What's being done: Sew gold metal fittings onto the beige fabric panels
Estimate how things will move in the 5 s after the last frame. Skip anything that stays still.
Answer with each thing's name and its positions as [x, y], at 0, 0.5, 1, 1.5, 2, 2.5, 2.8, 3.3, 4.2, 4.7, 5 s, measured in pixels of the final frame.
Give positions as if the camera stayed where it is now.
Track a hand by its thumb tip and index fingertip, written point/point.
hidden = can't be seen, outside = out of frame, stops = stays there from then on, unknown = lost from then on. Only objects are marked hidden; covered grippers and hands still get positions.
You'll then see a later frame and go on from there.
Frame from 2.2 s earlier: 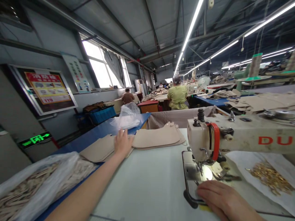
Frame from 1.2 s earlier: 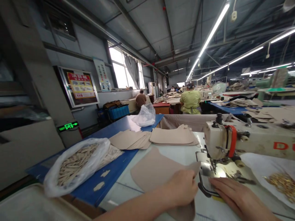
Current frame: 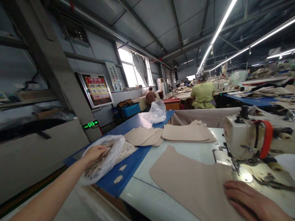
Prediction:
beige fabric panel: [194, 183] [194, 183] [204, 173] [217, 175] [191, 169] stops
small beige fabric strip: [107, 149] [130, 141] [207, 150] [208, 153] [209, 150] [212, 152] [220, 159] [223, 169] [229, 171] [230, 174] [230, 173]
gold metal fitting: hidden hidden hidden hidden hidden outside [293, 180] [237, 174] stops
left hand: [108, 148]/[107, 151] [132, 141]/[132, 143] [207, 153]/[207, 152] [206, 154]/[206, 154] [207, 151]/[208, 151] [209, 153]/[209, 152] [221, 163]/[223, 164] [225, 171]/[226, 173] [233, 174]/[225, 168] [236, 178]/[229, 174] [234, 170]/[231, 171]
right hand: [233, 204]/[225, 196] [231, 199]/[220, 194] [230, 196]/[220, 189] [238, 201]/[235, 195] outside outside [291, 179]/[282, 179] [241, 173]/[236, 173] [238, 171]/[231, 169] [236, 176]/[234, 177] [238, 173]/[236, 176]

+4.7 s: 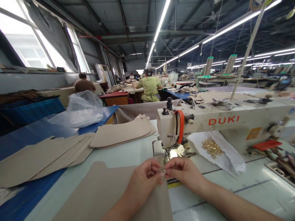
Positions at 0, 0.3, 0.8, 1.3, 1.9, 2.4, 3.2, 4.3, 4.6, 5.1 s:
small beige fabric strip: [161, 171] [161, 171] [162, 175] [162, 173] [164, 171] [164, 173] [164, 174] [164, 171] [166, 167] [167, 168]
left hand: [165, 175]/[161, 171] [164, 167]/[163, 167] [162, 178]/[161, 177] [159, 177]/[159, 178] [163, 174]/[158, 175] [164, 175]/[161, 174] [163, 175]/[165, 179] [162, 175]/[164, 170] [164, 171]/[167, 174] [164, 171]/[167, 175]
right hand: [165, 173]/[165, 171] [166, 170]/[166, 170] [163, 182]/[164, 174] [168, 177]/[166, 178] [166, 172]/[170, 176] [164, 174]/[170, 174] [165, 174]/[167, 176] [167, 172]/[168, 173] stops

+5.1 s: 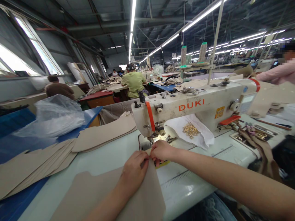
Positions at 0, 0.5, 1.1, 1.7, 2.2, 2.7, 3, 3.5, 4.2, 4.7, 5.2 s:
beige fabric panel: [113, 195] [113, 195] [113, 195] [113, 192] [109, 194] [110, 195] [110, 195] [111, 196] [112, 198] [120, 184] [119, 182]
small beige fabric strip: [149, 157] [149, 156] [151, 158] [150, 158] [151, 157] [151, 157] [152, 157] [151, 158] [150, 158] [152, 147] [152, 145]
left hand: [146, 159]/[150, 162] [147, 159]/[150, 162] [148, 158]/[150, 163] [147, 158]/[151, 162] [148, 156]/[152, 160] [149, 156]/[152, 160] [148, 156]/[152, 159] [149, 156]/[152, 160] [149, 161]/[153, 161] [151, 148]/[155, 149] [150, 146]/[154, 147]
right hand: [151, 158]/[152, 159] [151, 158]/[152, 161] [163, 182]/[162, 181] [154, 178]/[158, 179] [154, 178]/[159, 179] [154, 178]/[159, 179] [154, 178]/[159, 180] [154, 178]/[157, 178] [153, 171]/[153, 168] [156, 158]/[155, 157] [156, 154]/[156, 154]

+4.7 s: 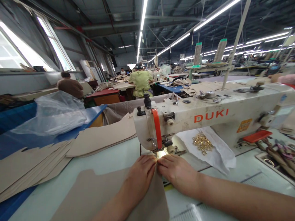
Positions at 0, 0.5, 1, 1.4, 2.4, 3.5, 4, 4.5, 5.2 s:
beige fabric panel: [118, 193] [120, 185] [119, 191] [117, 198] [118, 196] outside outside [1, 155] [98, 140]
small beige fabric strip: [156, 161] [156, 158] [157, 158] [156, 161] [156, 159] [146, 161] [146, 167] hidden hidden
left hand: [156, 163]/[159, 164] [154, 160]/[158, 160] [154, 161]/[159, 160] [153, 166]/[158, 160] [153, 164]/[158, 158] [137, 178]/[144, 166] outside/[119, 203] outside/[5, 114] [100, 150]/[99, 138]
right hand: [160, 176]/[159, 173] [160, 170]/[160, 169] [160, 171]/[159, 169] [160, 179]/[160, 177] [160, 174]/[159, 172] [154, 186]/[149, 184] [157, 186]/[153, 187] [157, 186]/[154, 191] [158, 184]/[153, 194]

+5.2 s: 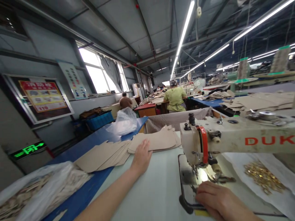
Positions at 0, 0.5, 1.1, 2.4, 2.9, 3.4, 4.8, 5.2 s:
beige fabric panel: [94, 157] [93, 154] [116, 191] [159, 184] stops
small beige fabric strip: hidden hidden hidden hidden hidden [163, 164] [185, 165] [185, 164]
left hand: [149, 150]/[148, 140] [110, 158]/[106, 162] [151, 187]/[152, 197] unknown
right hand: [202, 198]/[196, 206] [201, 199]/[196, 207] [201, 198]/[198, 205] [200, 201]/[195, 202] [200, 200]/[196, 202] [200, 199]/[196, 198] outside/[277, 152] [263, 187]/[250, 184]

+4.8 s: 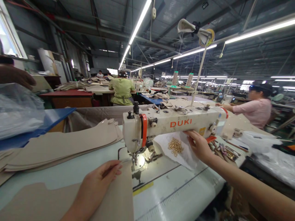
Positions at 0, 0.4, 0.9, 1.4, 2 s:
right hand: [189, 137]/[183, 134] [175, 156]/[170, 158] [165, 142]/[165, 138] [171, 149]/[170, 150] [169, 148]/[168, 151]

